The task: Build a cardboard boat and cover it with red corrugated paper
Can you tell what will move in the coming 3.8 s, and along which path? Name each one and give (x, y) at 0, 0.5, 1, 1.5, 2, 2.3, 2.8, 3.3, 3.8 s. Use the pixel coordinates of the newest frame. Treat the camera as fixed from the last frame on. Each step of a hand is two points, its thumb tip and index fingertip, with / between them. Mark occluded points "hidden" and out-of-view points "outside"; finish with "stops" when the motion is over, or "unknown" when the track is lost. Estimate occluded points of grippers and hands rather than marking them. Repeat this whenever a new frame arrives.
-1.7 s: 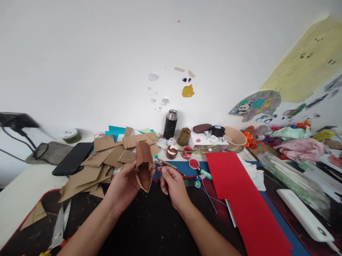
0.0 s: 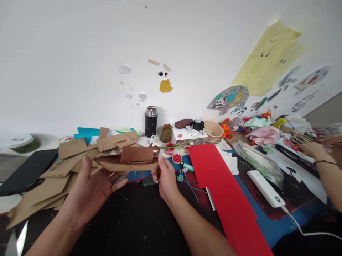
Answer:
brown cardboard boat: (134, 160) (122, 160) (122, 160) (119, 161) (113, 162) (112, 169) (115, 172) (118, 173) (118, 173)
left hand: (96, 152)/(120, 152) (112, 157)/(114, 155) (109, 156)/(112, 155) (105, 153)/(110, 153) (93, 154)/(99, 150) (96, 154)/(105, 151) (105, 156)/(109, 153) (110, 158)/(112, 153) (109, 158)/(112, 155)
right hand: (159, 154)/(156, 163) (156, 157)/(150, 164) (155, 157)/(146, 159) (154, 158)/(144, 160) (147, 162)/(142, 165) (137, 174)/(134, 173) (134, 180)/(133, 178) (136, 181)/(138, 182) (136, 181)/(138, 182)

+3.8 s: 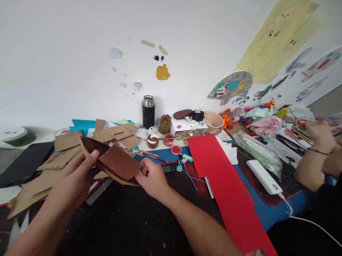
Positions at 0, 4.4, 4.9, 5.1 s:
brown cardboard boat: (115, 164) hidden hidden (110, 158)
small blue and yellow flower with thin stem: (179, 169) (173, 169) (158, 175) (157, 174)
right hand: (134, 172)/(136, 173) (168, 173)/(173, 172) (152, 177)/(159, 178) (150, 179)/(156, 179)

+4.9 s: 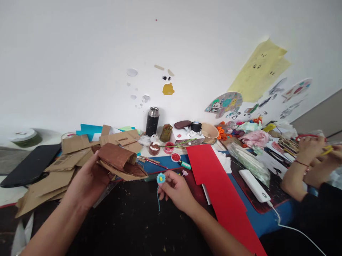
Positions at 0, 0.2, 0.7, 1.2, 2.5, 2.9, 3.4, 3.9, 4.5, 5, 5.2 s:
brown cardboard boat: hidden (118, 161) (118, 162) (122, 164) (136, 170) (135, 169) (133, 168) (131, 164) (134, 167) (137, 168) (138, 169)
small blue and yellow flower with thin stem: (161, 179) (160, 178) (152, 195) (172, 161) (158, 153) (158, 156) (163, 163) (164, 163) (167, 159) (168, 159) (165, 160)
right hand: (157, 180)/(161, 182) (154, 182)/(158, 184) (152, 197)/(153, 198) (165, 162)/(167, 168) (156, 158)/(159, 164) (158, 160)/(160, 166) (162, 160)/(163, 166) (158, 166)/(163, 174) (161, 162)/(165, 170) (163, 163)/(166, 170) (161, 165)/(164, 171)

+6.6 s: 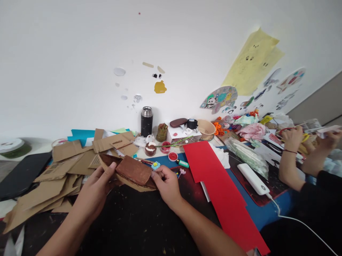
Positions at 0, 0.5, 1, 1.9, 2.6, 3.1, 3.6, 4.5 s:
brown cardboard boat: (133, 174) (132, 173) (134, 172) (135, 166) stops
small blue and yellow flower with thin stem: (156, 166) (155, 166) (156, 163) (156, 153) (155, 150) (151, 149) (150, 148) (153, 150)
right hand: (151, 172)/(154, 178) (151, 173)/(153, 178) (153, 169)/(155, 175) (155, 159)/(155, 165) (154, 155)/(153, 158) (151, 154)/(149, 158) (151, 156)/(148, 159) (153, 158)/(150, 161)

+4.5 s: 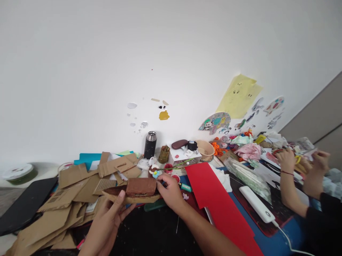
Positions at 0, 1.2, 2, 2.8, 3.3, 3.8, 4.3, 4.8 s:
small blue and yellow flower with thin stem: (157, 174) (163, 178) (163, 178) (163, 178) (163, 177) (161, 179) stops
left hand: (126, 190)/(125, 186) (131, 191)/(130, 187) (136, 195)/(131, 189) (133, 194)/(131, 188) stops
right hand: (157, 182)/(154, 185) (161, 185)/(160, 189) (162, 184)/(161, 189) (161, 186)/(161, 190) (161, 185)/(160, 189) (159, 187)/(158, 191) stops

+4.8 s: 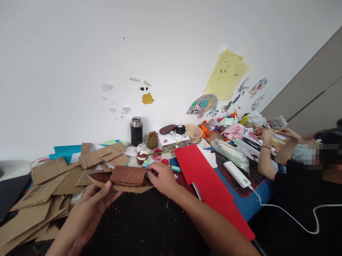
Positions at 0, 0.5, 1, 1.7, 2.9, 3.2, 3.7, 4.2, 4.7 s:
brown cardboard boat: (126, 179) (122, 179) (121, 179) (122, 179) (121, 180) (120, 180) (116, 180) stops
small blue and yellow flower with thin stem: (146, 164) (145, 163) (144, 164) (144, 165) (142, 165) (142, 165) (139, 165) (137, 168) (138, 168)
left hand: (115, 179)/(114, 177) (109, 180)/(111, 175) (110, 180)/(111, 175) (109, 181)/(111, 175) (109, 181)/(111, 175) (109, 181)/(110, 175) (104, 179)/(109, 172) (102, 178)/(107, 172) (102, 177)/(109, 170)
right hand: (147, 172)/(145, 174) (143, 170)/(142, 174) (143, 172)/(142, 176) (144, 173)/(143, 177) (142, 174)/(141, 178) (142, 174)/(141, 178) (137, 175)/(137, 178) (135, 178)/(135, 181) (136, 178)/(135, 181)

